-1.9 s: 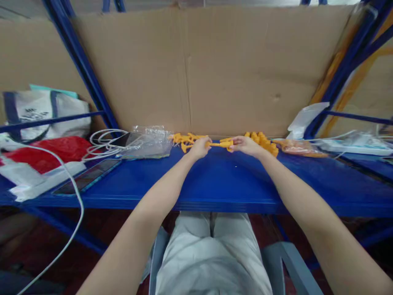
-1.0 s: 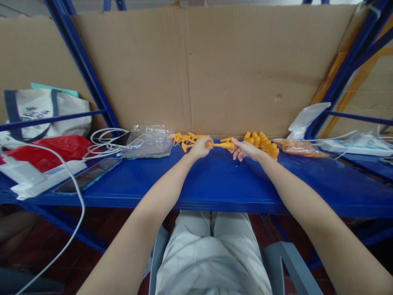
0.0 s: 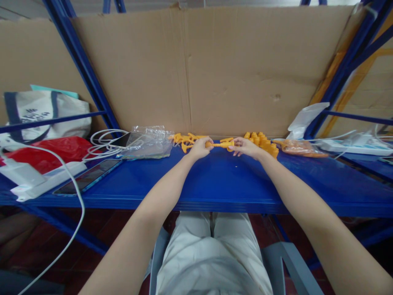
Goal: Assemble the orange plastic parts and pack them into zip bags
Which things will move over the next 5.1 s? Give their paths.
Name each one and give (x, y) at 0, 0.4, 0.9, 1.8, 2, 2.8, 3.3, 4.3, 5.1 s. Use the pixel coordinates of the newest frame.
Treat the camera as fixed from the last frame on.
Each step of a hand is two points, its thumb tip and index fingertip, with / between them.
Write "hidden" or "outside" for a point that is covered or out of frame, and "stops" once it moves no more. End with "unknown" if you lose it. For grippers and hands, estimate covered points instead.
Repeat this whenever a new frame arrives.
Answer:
orange T-handle corkscrew: (212, 145) (212, 144) (211, 144) (211, 144) (211, 144) (213, 144) (226, 132) (230, 139) (231, 140)
orange bell-shaped plastic sleeve: (228, 145) (228, 144) (228, 144) (227, 144) (227, 144) (229, 142) (240, 133) (235, 143) (235, 144)
left hand: (211, 147)/(213, 145) (213, 147)/(214, 144) (212, 146)/(213, 144) (211, 146)/(212, 144) (211, 146)/(212, 144) (210, 146)/(214, 142) (199, 144)/(202, 137) (191, 151)/(194, 146) (196, 143)/(198, 140)
right hand: (228, 147)/(229, 144) (228, 136)/(230, 150) (226, 141)/(230, 146) (227, 141)/(227, 146) (228, 144)/(227, 146) (230, 142)/(229, 143) (236, 136)/(239, 131) (226, 147)/(224, 145) (226, 148)/(229, 146)

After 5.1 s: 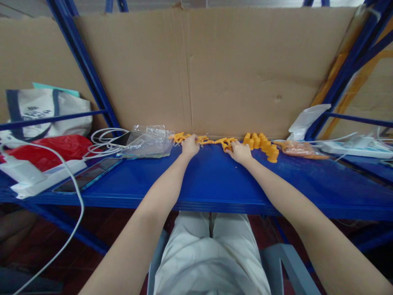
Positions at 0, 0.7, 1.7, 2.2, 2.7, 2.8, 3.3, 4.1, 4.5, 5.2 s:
orange T-handle corkscrew: (206, 142) (207, 143) (208, 143) (209, 144) (210, 146) (210, 147) (211, 147) (209, 145) (209, 145) (214, 146)
orange bell-shaped plastic sleeve: (251, 144) (251, 144) (250, 145) (247, 147) (242, 148) (238, 148) (234, 147) (231, 147) stops
left hand: (196, 143)/(198, 140) (205, 148)/(206, 149) (206, 143)/(207, 141) (209, 147)/(212, 143) (210, 149)/(213, 148) (210, 149)/(213, 148) (210, 150)/(213, 148) (205, 147)/(211, 146) (206, 147)/(211, 147) (212, 147)/(216, 144)
right hand: (227, 149)/(229, 146) (225, 149)/(229, 147) (252, 142)/(248, 138) (249, 143)/(245, 138) (239, 152)/(238, 150) (238, 151)/(233, 147) (234, 149)/(228, 144) (230, 149)/(224, 145) (231, 148)/(226, 144) (227, 150)/(222, 146)

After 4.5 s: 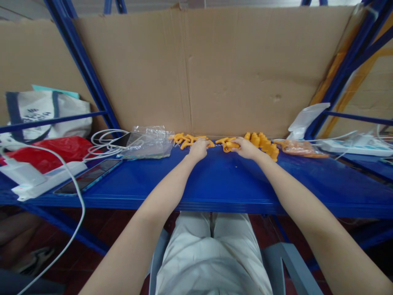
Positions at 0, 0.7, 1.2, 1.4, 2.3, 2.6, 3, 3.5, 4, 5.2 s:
orange T-handle corkscrew: (209, 145) (214, 146) (213, 146) (213, 147) (212, 144) (211, 144) (211, 144) (211, 144) (212, 144) (226, 132)
orange bell-shaped plastic sleeve: (232, 146) (230, 147) (231, 147) (231, 147) (229, 145) (229, 145) (229, 145) (229, 145) (229, 144) (239, 135)
left hand: (206, 147)/(211, 147) (212, 147)/(216, 144) (214, 149)/(217, 143) (213, 150)/(217, 142) (212, 147)/(213, 143) (213, 147)/(213, 143) (213, 147)/(212, 143) (213, 147)/(212, 143) (213, 147)/(213, 143) (209, 138)/(213, 137)
right hand: (231, 148)/(226, 144) (227, 149)/(222, 146) (231, 149)/(225, 146) (230, 149)/(225, 145) (230, 139)/(230, 145) (229, 146)/(230, 145) (229, 142)/(228, 147) (229, 141)/(230, 149) (230, 138)/(230, 148) (232, 138)/(236, 133)

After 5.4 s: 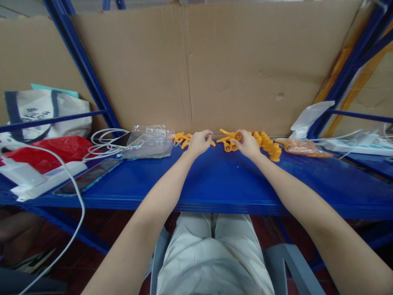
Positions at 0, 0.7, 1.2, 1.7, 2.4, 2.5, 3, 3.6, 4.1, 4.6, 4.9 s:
orange T-handle corkscrew: (225, 132) (224, 134) (223, 136) (223, 136) (223, 135) (222, 135) (227, 138) (234, 139) stops
orange T-handle corkscrew: (212, 143) (212, 143) (212, 143) (212, 143) (199, 124) (196, 123) (195, 128) (205, 128) (208, 141) (207, 147) (207, 150)
left hand: (209, 136)/(213, 135) (202, 148)/(206, 140) (198, 144)/(201, 144) (197, 148)/(200, 147) (193, 133)/(193, 131) (192, 131)/(192, 130) (200, 134)/(193, 131) (205, 129)/(206, 131) (208, 140)/(207, 147) unknown
right hand: (233, 139)/(234, 133) (232, 141)/(232, 134) (231, 141)/(231, 134) (231, 141)/(231, 134) (230, 141)/(229, 134) (230, 142)/(228, 135) (225, 147)/(219, 140) (225, 148)/(220, 142) (225, 149)/(219, 143) (228, 152)/(222, 141) (228, 148)/(222, 148)

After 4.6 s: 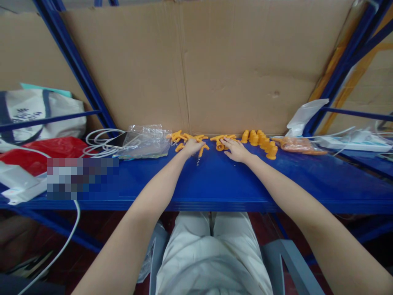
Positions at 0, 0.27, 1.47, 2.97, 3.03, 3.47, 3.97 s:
orange T-handle corkscrew: (203, 147) (203, 149) (206, 154) (209, 146) stops
orange bell-shaped plastic sleeve: (270, 147) (270, 147) (265, 146) (244, 144) (243, 144) (234, 145) (229, 145)
right hand: (225, 151)/(219, 141) (224, 147)/(219, 147) (262, 143)/(265, 138) (241, 149)/(240, 145) (241, 149)/(238, 145) (232, 149)/(228, 145) (227, 148)/(220, 145)

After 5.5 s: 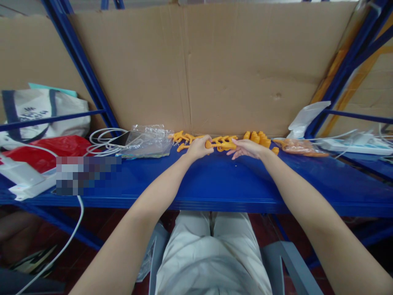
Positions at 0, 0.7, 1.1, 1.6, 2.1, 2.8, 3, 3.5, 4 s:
orange T-handle corkscrew: (211, 144) (210, 143) (211, 144) (211, 144) (211, 144) (217, 132) (224, 131) (225, 136) (225, 135)
orange bell-shaped plastic sleeve: (229, 145) (229, 144) (229, 144) (229, 145) (229, 144) (234, 134) (238, 134) (233, 141) hidden
left hand: (210, 149)/(211, 142) (209, 148)/(211, 141) (209, 148)/(210, 141) (209, 148)/(210, 142) (209, 148)/(210, 142) (210, 146)/(210, 131) (209, 147)/(210, 136) (216, 152)/(219, 148) (219, 155)/(219, 148)
right hand: (227, 140)/(226, 150) (229, 139)/(230, 148) (229, 137)/(230, 149) (231, 138)/(229, 150) (230, 146)/(229, 146) (233, 136)/(234, 132) (236, 137)/(234, 130) (232, 144)/(224, 138) unknown

